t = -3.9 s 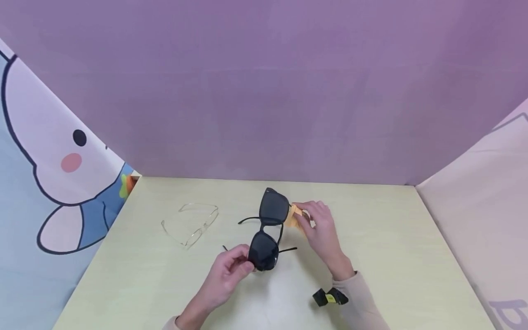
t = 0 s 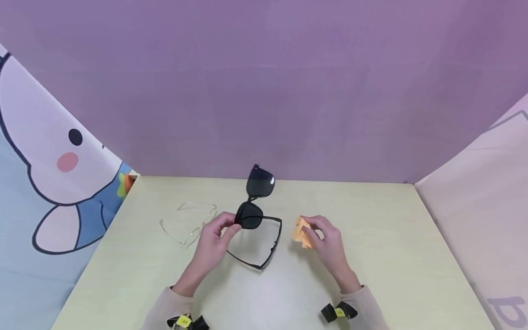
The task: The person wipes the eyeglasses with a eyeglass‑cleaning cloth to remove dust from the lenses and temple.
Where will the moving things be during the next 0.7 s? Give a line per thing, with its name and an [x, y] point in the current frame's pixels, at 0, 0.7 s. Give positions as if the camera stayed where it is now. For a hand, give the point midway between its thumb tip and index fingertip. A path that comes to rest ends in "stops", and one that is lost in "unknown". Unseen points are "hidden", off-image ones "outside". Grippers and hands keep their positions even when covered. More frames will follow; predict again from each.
black sunglasses: [253, 198] [276, 196]
orange cleaning cloth: [302, 232] [302, 251]
left hand: [239, 226] [255, 209]
right hand: [301, 225] [301, 244]

